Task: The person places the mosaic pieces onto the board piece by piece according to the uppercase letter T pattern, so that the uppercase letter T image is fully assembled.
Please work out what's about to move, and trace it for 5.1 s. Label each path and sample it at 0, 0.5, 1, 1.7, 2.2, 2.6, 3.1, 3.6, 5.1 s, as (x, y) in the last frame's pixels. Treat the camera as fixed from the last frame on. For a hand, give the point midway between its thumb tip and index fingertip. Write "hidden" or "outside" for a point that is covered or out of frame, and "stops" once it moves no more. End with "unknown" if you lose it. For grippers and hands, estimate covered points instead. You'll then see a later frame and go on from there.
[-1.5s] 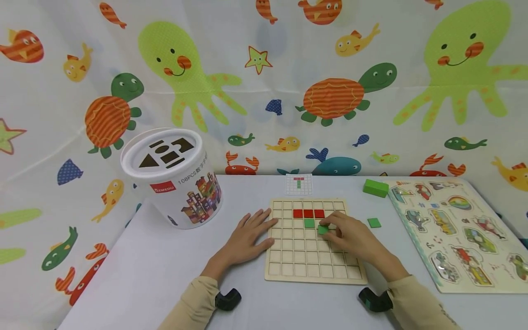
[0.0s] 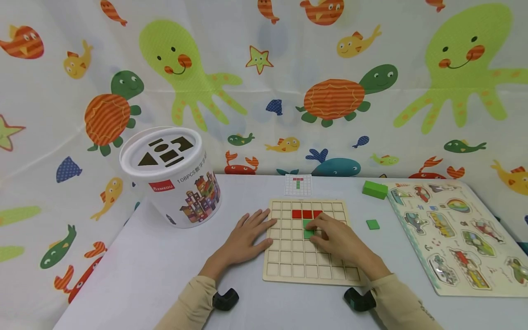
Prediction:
green square mosaic tile: (372, 225) (372, 225) (372, 225) (372, 225) (373, 224) (372, 223) (372, 223) (370, 223) (337, 229)
right hand: (304, 236) (317, 231) (342, 221) (360, 221) (362, 225) (367, 225) (367, 226) (364, 224) (334, 226)

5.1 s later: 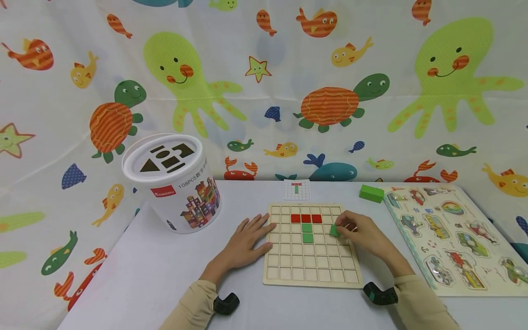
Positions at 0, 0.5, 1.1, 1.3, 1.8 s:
green square mosaic tile: (335, 231) (327, 236) (316, 243) (314, 245) (309, 248)
right hand: (332, 229) (324, 233) (313, 241) (311, 243) (307, 246)

